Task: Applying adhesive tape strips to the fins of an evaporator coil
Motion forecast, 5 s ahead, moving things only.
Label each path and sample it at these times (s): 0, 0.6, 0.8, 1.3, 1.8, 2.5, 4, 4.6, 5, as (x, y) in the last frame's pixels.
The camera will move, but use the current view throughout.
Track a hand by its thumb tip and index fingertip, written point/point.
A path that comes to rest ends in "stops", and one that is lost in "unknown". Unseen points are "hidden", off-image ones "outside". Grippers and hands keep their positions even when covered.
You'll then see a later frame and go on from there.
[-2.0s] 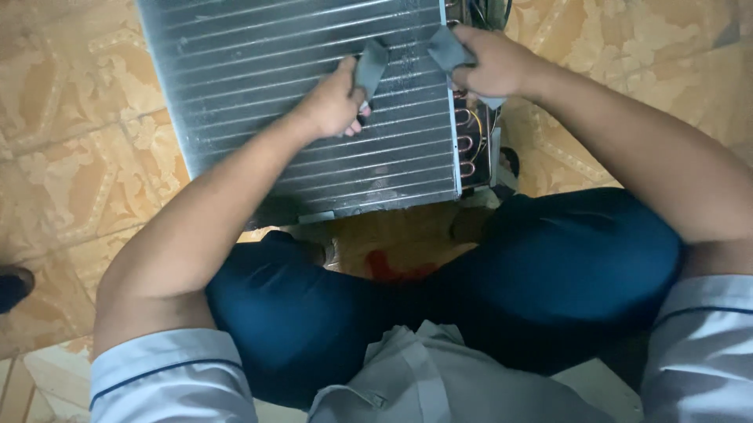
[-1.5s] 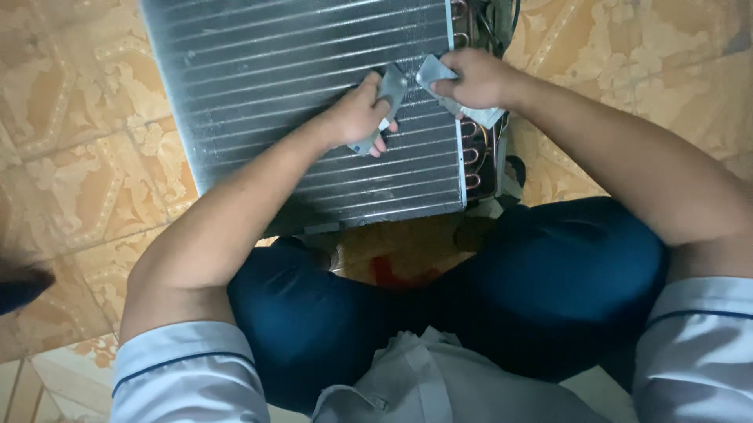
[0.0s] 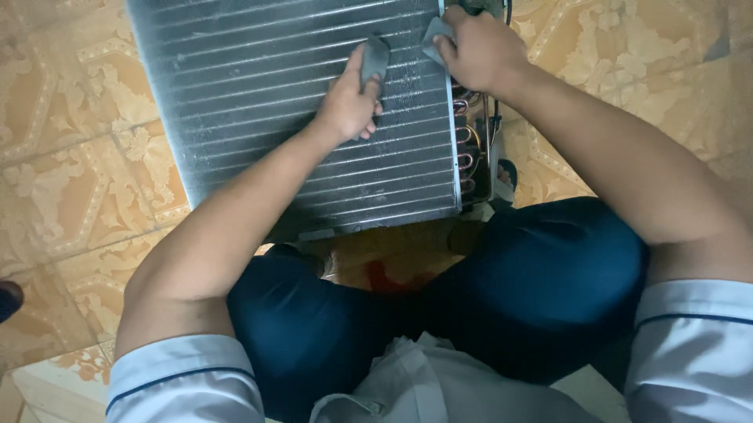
gray strip: (372, 78) (400, 83) (402, 84) (406, 85) (408, 83) (406, 86) stops
gray strip: (442, 43) (439, 57) (436, 56) (429, 50) (431, 49) (431, 51) (431, 60) (432, 62) (437, 62)
left hand: (373, 77)/(362, 41) (400, 89)/(394, 53) (403, 87)/(398, 53) (403, 86)/(399, 58) (400, 98)/(397, 60) (401, 94)/(402, 67) (400, 96)/(404, 76) (397, 97)/(402, 67) (398, 94)/(403, 68)
right hand: (445, 37)/(453, 24) (442, 51)/(445, 39) (440, 53)/(444, 40) (438, 54)/(444, 46) (435, 59)/(442, 59) (435, 61)/(441, 58) (437, 64)/(443, 63) (434, 70)/(438, 71) (441, 64)/(442, 55)

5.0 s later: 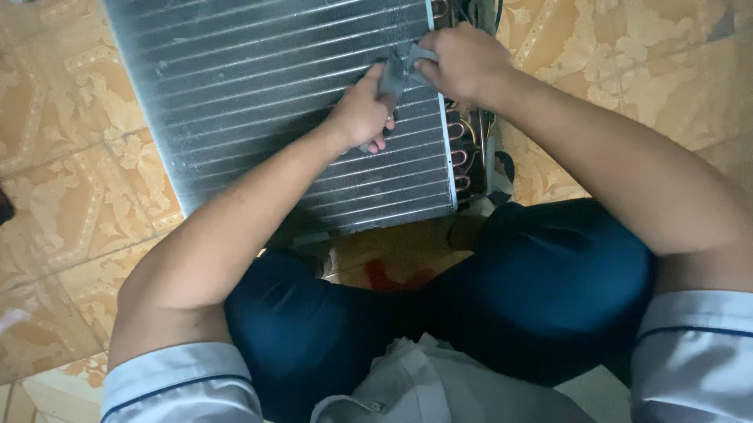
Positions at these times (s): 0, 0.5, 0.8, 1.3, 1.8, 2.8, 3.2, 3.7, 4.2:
gray strip: (424, 59) (423, 64) (421, 61) (416, 62) (427, 65) (420, 65) (418, 66) (425, 74) (425, 77)
left hand: (385, 94)/(390, 66) (382, 103)/(394, 76) (387, 99)/(393, 74) (391, 112)/(392, 74) (391, 99)/(397, 65) (380, 98)/(384, 75) (380, 100)/(386, 79) (379, 105)/(384, 78) (382, 106)/(391, 83)
right hand: (428, 61)/(429, 51) (426, 67)/(429, 60) (426, 66)/(431, 63) (423, 69)/(430, 71) (425, 67)/(428, 72) (426, 68)/(428, 61) (427, 70)/(427, 65) (427, 77)/(424, 73) (429, 81)/(429, 78)

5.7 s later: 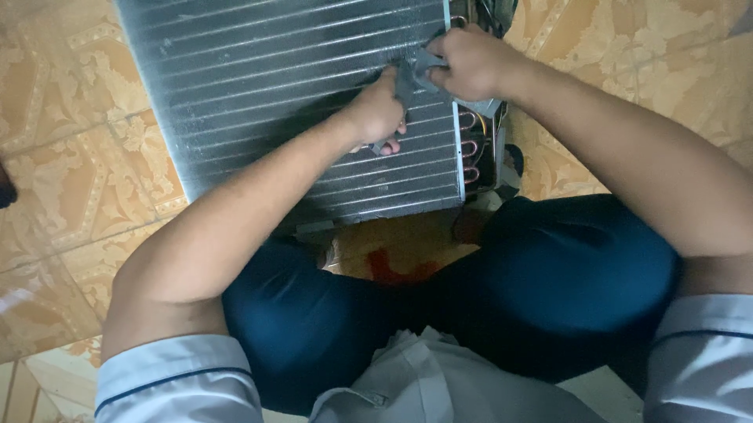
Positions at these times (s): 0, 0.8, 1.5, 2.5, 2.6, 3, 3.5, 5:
gray strip: (402, 94) (388, 82) (391, 82) (391, 73) (391, 83) (397, 89) (398, 94) (399, 95)
gray strip: (437, 71) (443, 55) (432, 63) (448, 53) (446, 58) (442, 70) (440, 71) (436, 88)
left hand: (390, 102)/(406, 75) (384, 88)/(395, 60) (388, 83)/(395, 59) (389, 79)/(397, 53) (388, 84)/(396, 61) (391, 94)/(400, 71) stops
right hand: (440, 75)/(437, 72) (440, 56)/(437, 49) (433, 61)/(436, 65) (447, 46)/(453, 42) (446, 50)/(448, 45) (443, 66)/(441, 68) (440, 63)/(443, 68) (439, 79)/(441, 78)

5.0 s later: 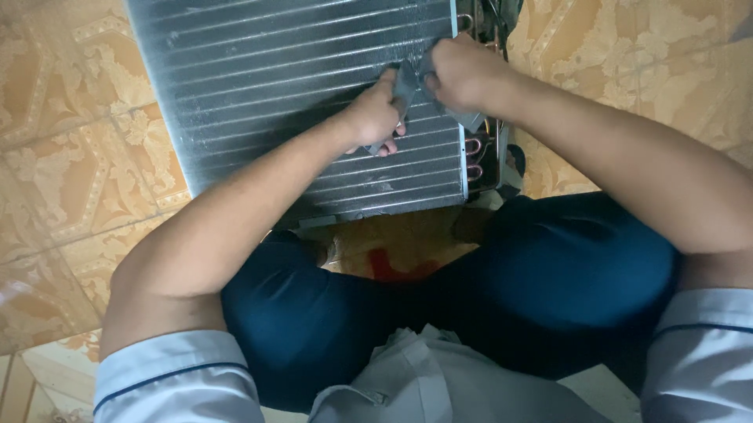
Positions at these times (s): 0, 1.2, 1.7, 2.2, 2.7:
gray strip: (438, 92) (433, 87) (436, 81) (430, 82) (434, 75)

